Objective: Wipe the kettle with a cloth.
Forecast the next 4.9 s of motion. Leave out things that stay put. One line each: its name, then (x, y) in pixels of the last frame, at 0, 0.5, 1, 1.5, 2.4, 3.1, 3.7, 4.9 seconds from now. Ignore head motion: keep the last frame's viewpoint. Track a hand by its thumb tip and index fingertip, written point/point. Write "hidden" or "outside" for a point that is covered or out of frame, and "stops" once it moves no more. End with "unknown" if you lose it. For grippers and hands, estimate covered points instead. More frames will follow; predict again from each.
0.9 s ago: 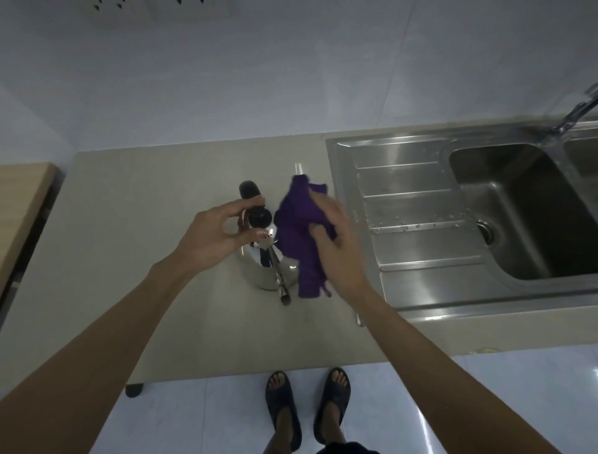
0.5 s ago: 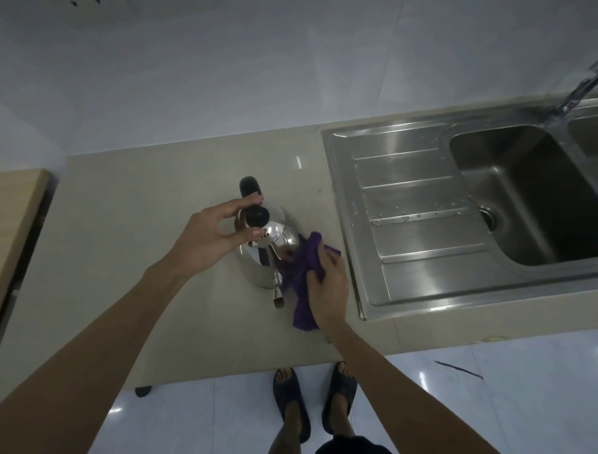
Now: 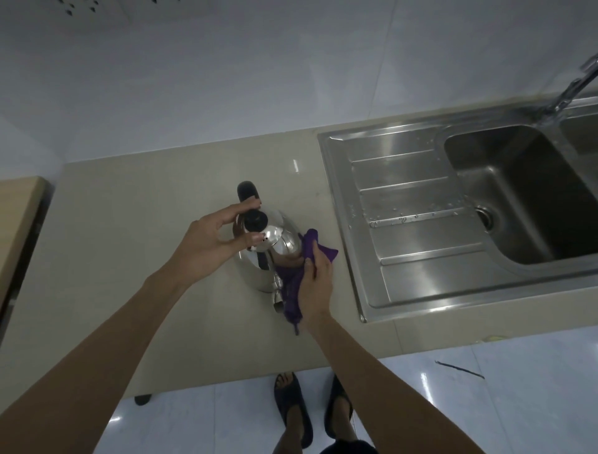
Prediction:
stainless steel gooseneck kettle: (266, 250) (263, 249) (264, 253) (267, 255) (264, 256) (263, 258) (255, 262) (254, 248)
purple cloth: (303, 274) (303, 270) (303, 272) (308, 266) (292, 312) (308, 268) (301, 243) (285, 253)
left hand: (262, 236)/(261, 199) (272, 236)/(253, 207) (259, 248)/(262, 211) (261, 251)/(250, 214) (262, 244)/(248, 211) (261, 243)/(248, 210) (263, 263)/(248, 214) (246, 234)/(243, 199)
right hand: (310, 259)/(311, 242) (314, 249)/(309, 234) (314, 258)/(308, 237) (316, 252)/(312, 234) (306, 288)/(303, 282) (307, 239)/(302, 240) (294, 220)/(291, 211) (288, 252)/(272, 227)

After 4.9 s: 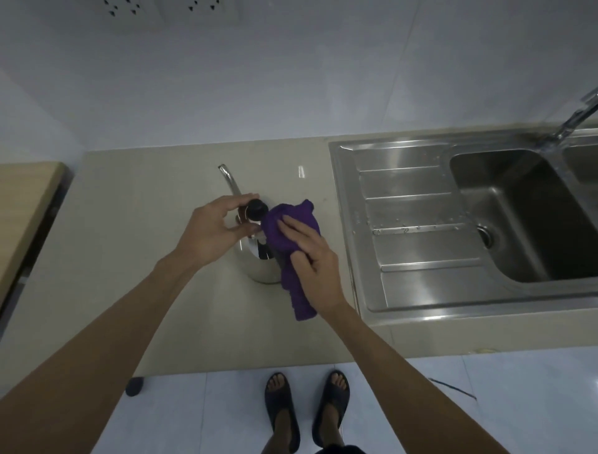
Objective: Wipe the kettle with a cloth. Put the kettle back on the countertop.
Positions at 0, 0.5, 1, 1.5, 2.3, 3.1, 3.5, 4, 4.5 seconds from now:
stainless steel gooseneck kettle: (263, 242) (273, 241) (276, 241) (276, 241) (281, 239) (281, 238) (272, 233) (256, 183) (257, 136)
purple cloth: (293, 248) (304, 238) (310, 259) (337, 248) (385, 266) (396, 271) (391, 261) (391, 261) hidden
left hand: (258, 228)/(258, 195) (267, 227)/(275, 194) (266, 228)/(274, 196) (266, 227)/(275, 195) (304, 257)/(255, 223) (308, 267)/(251, 237) (262, 270)/(240, 235) (224, 190)/(230, 164) (222, 135)/(236, 113)
right hand: (296, 248)/(283, 223) (300, 249)/(295, 214) (306, 275)/(303, 256) (345, 245)/(344, 221) (386, 266)/(384, 247) (355, 246)/(362, 225) (303, 198)/(297, 208) (282, 167)/(276, 177) (280, 123)/(279, 134)

